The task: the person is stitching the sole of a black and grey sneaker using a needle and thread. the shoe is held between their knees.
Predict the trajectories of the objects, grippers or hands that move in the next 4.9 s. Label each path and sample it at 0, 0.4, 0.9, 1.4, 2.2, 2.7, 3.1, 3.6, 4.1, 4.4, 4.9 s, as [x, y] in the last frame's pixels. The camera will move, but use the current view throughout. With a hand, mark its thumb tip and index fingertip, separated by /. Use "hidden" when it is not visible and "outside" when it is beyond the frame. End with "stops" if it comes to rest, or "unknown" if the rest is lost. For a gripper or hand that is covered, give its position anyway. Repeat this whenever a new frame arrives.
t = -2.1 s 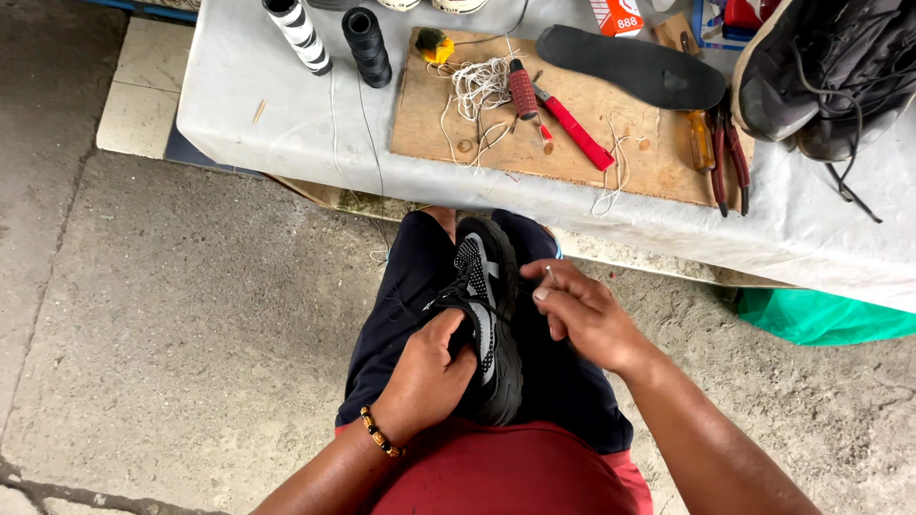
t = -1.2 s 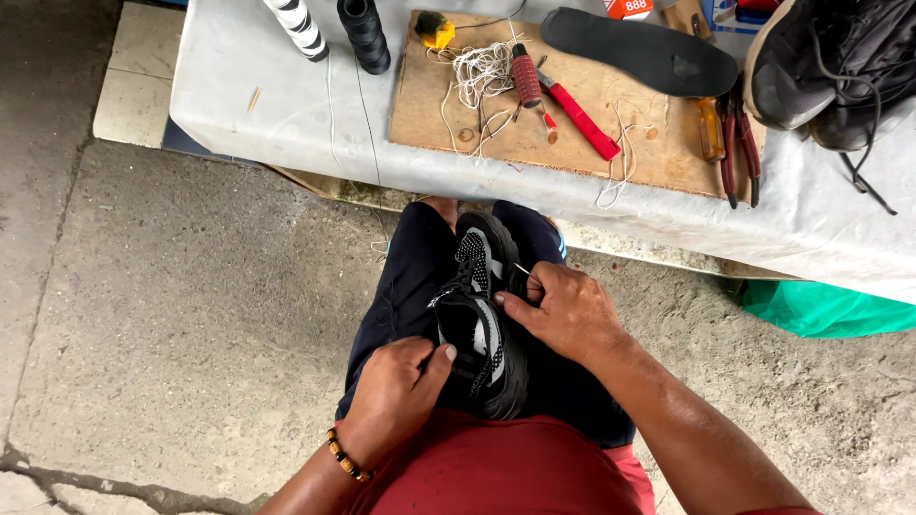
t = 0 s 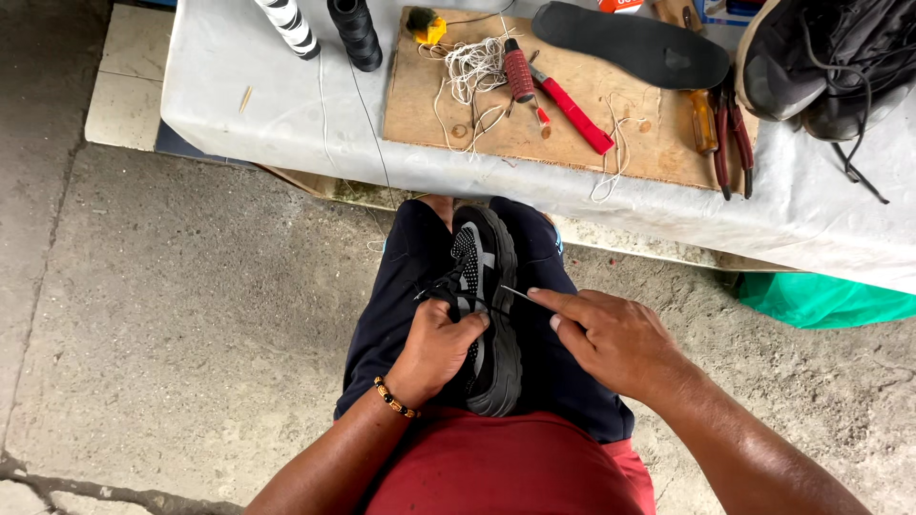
wooden-handled stitching awl: [554, 306] [556, 302] [549, 295] [553, 289] [553, 289] [555, 283] [566, 277] [572, 304] [568, 273] [565, 273] [640, 299]
left hand: [479, 321]/[482, 323] [486, 317]/[485, 322] [487, 321]/[488, 328] [483, 324]/[449, 342] [406, 346]/[411, 351] [469, 307]/[460, 281] [475, 307]/[479, 291] [459, 315]/[466, 293] [444, 367]/[438, 381] [445, 354]/[437, 371] [431, 335]/[400, 361]
right hand: [560, 313]/[530, 290] [564, 310]/[534, 289] [541, 293]/[514, 286] [549, 299]/[523, 284] [530, 293]/[531, 289] [512, 284]/[524, 288] [507, 291]/[561, 286] [565, 271]/[548, 299] [548, 281]/[531, 272] [556, 278]/[534, 273] [656, 266]/[631, 260]

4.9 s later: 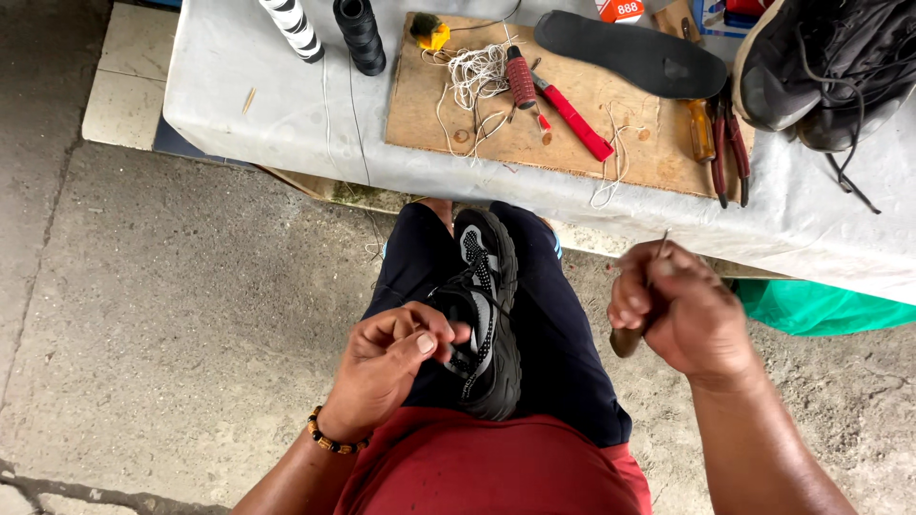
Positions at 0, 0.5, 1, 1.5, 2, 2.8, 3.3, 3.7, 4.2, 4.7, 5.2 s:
wooden-handled stitching awl: [640, 302] [563, 325] [542, 286] [535, 289] [591, 282] [551, 310] [553, 311] [550, 305] [552, 301] stops
left hand: [433, 336]/[402, 362] [465, 339]/[476, 332] [476, 334]/[475, 324] [452, 336]/[421, 367] [476, 318]/[472, 326] [480, 322]/[471, 336] [488, 324]/[481, 336] [484, 322]/[478, 328] [488, 326]/[462, 338] [410, 362]/[413, 327] [458, 345]/[472, 342]
right hand: [656, 270]/[631, 264] [557, 294]/[554, 307] [489, 299]/[534, 296] [492, 303]/[527, 303] [581, 253]/[576, 235] [559, 318]/[531, 297] [566, 321]/[531, 298] [545, 306]/[515, 297] [540, 309]/[514, 292] [536, 308]/[521, 294] [522, 304]/[526, 295]

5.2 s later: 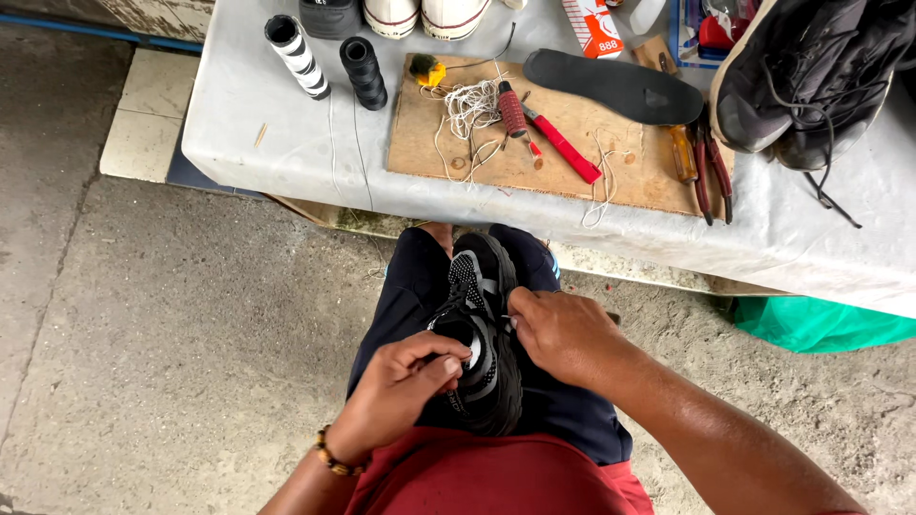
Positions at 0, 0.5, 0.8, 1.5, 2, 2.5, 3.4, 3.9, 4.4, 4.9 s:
wooden-handled stitching awl: [552, 318] [548, 312] [564, 309] [574, 332] [552, 313] [557, 309] [644, 311] [547, 319] [546, 318] [534, 313]
left hand: [456, 362]/[469, 359] [459, 351]/[462, 351] [461, 348]/[456, 358] [450, 368]/[453, 370] [434, 379]/[430, 386] [407, 349]/[405, 327] [471, 348]/[473, 340] [441, 366]/[424, 387] [463, 355]/[464, 360] [460, 354]/[456, 353]
right hand: [518, 323]/[522, 315] [509, 324]/[522, 316] [503, 321]/[547, 316] [563, 292]/[551, 325] [544, 317]/[525, 303] [551, 314]/[531, 310] [633, 280]/[624, 272] [524, 321]/[535, 332] [502, 326]/[526, 292] [483, 334]/[526, 328]

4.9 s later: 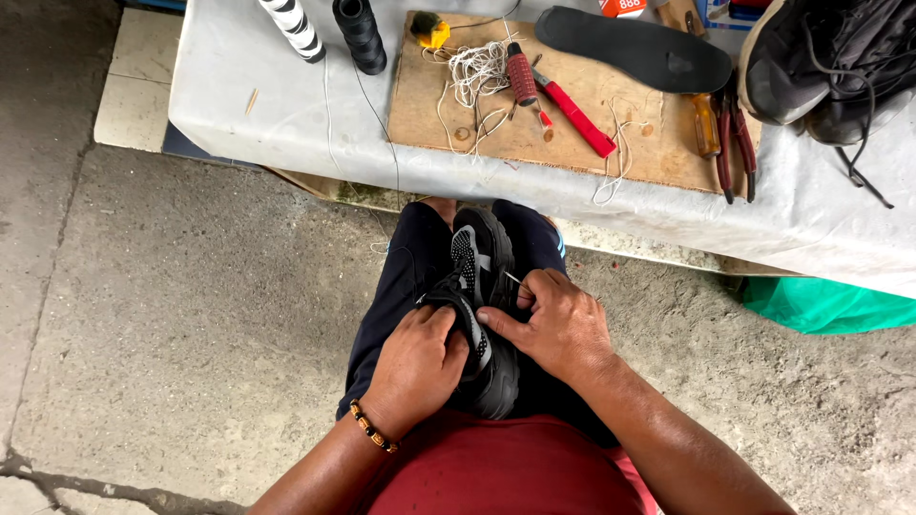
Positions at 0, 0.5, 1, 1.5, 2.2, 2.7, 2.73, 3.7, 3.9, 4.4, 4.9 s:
wooden-handled stitching awl: [538, 292] [535, 293] [532, 293] [592, 282] [548, 318] [552, 315] [552, 315] [552, 301] stops
left hand: [461, 334]/[456, 332] [447, 337]/[427, 345] [427, 338]/[395, 371] [484, 320]/[486, 319] [478, 330]/[473, 325] [482, 325]/[478, 321] [482, 326]/[477, 322] [448, 341]/[419, 321] [418, 350]/[402, 325] [396, 334]/[402, 336] [473, 320]/[477, 324]
right hand: [485, 314]/[529, 307] [489, 313]/[530, 309] [499, 312]/[528, 311] [575, 284]/[565, 267] [560, 327]/[530, 303] [564, 327]/[531, 304] [563, 325]/[528, 303] [543, 308]/[519, 296] [534, 306]/[525, 299] [520, 303]/[528, 301] [514, 307]/[528, 300]

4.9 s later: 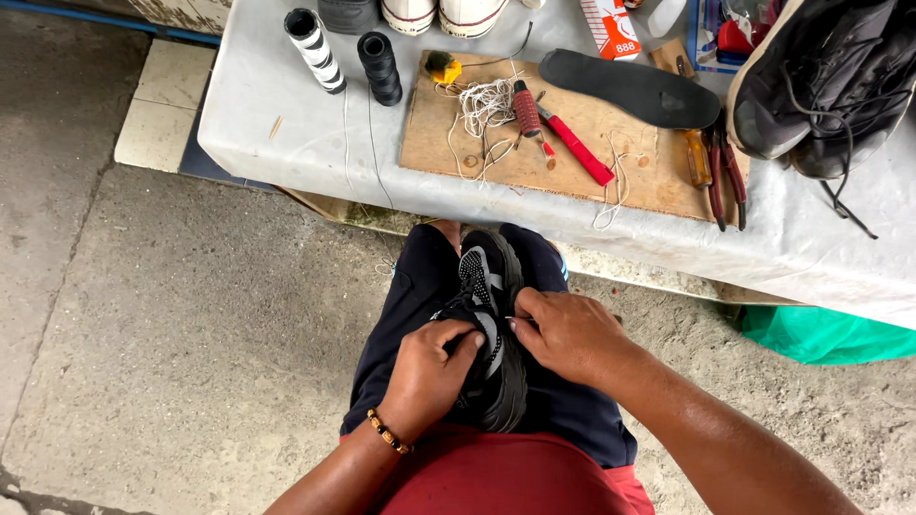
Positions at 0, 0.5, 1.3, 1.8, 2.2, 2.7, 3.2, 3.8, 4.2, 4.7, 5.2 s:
wooden-handled stitching awl: [554, 318] [551, 318] [552, 316] [555, 314] [557, 311] [561, 340] [561, 310] [571, 342] [612, 325] [578, 356] [554, 319]
left hand: [477, 336]/[480, 341] [456, 347]/[469, 349] [461, 354]/[476, 352] [461, 344]/[457, 346] [461, 342]/[465, 349] [450, 361]/[470, 349] [426, 356]/[429, 356] [438, 350]/[439, 358] [429, 343]/[421, 361] [452, 346]/[453, 344] [460, 347]/[472, 325]
right hand: [516, 325]/[529, 319] [515, 324]/[524, 317] [514, 324]/[527, 317] [513, 325]/[536, 323] [509, 330]/[546, 317] [548, 318]/[533, 329] [549, 315]/[528, 309] [558, 323]/[545, 329] [590, 296]/[583, 287] [559, 328]/[568, 354] [529, 322]/[526, 293]

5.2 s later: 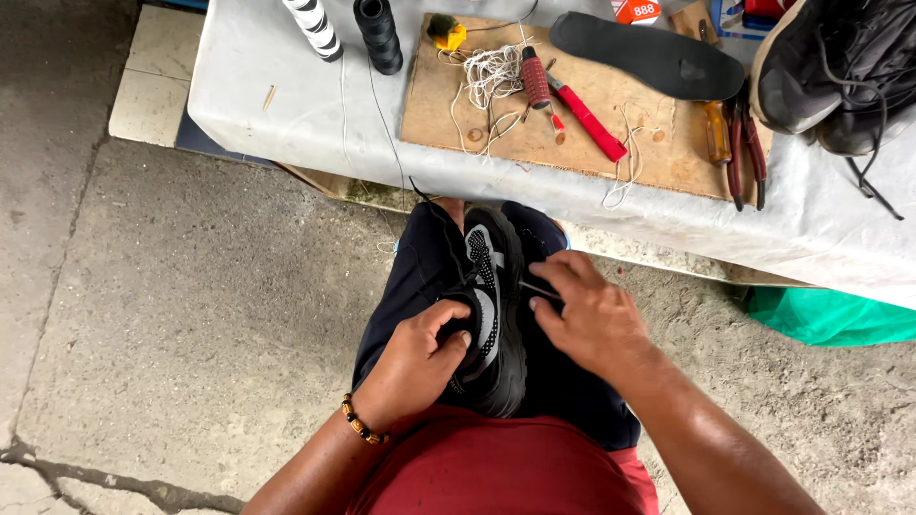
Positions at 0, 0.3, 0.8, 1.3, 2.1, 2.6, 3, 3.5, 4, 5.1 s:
wooden-handled stitching awl: [561, 299] [571, 334] [545, 299] [538, 295] [586, 302] [557, 325] [555, 324] [556, 315] stops
left hand: [463, 328]/[476, 305] [466, 330]/[472, 303] [465, 323]/[465, 298] [455, 314]/[427, 328] [496, 343]/[493, 335] [497, 331]/[488, 332] [495, 330]/[488, 328] [495, 330]/[483, 321] [464, 330]/[436, 322] [409, 318]/[406, 280]
right hand: [535, 302]/[532, 272] [561, 298]/[522, 287] [498, 311]/[535, 306] [496, 305]/[529, 312] [573, 304]/[561, 277] [565, 331]/[536, 304] [564, 334]/[536, 313] [557, 318]/[518, 309] [557, 319]/[523, 303] [534, 310]/[531, 309]

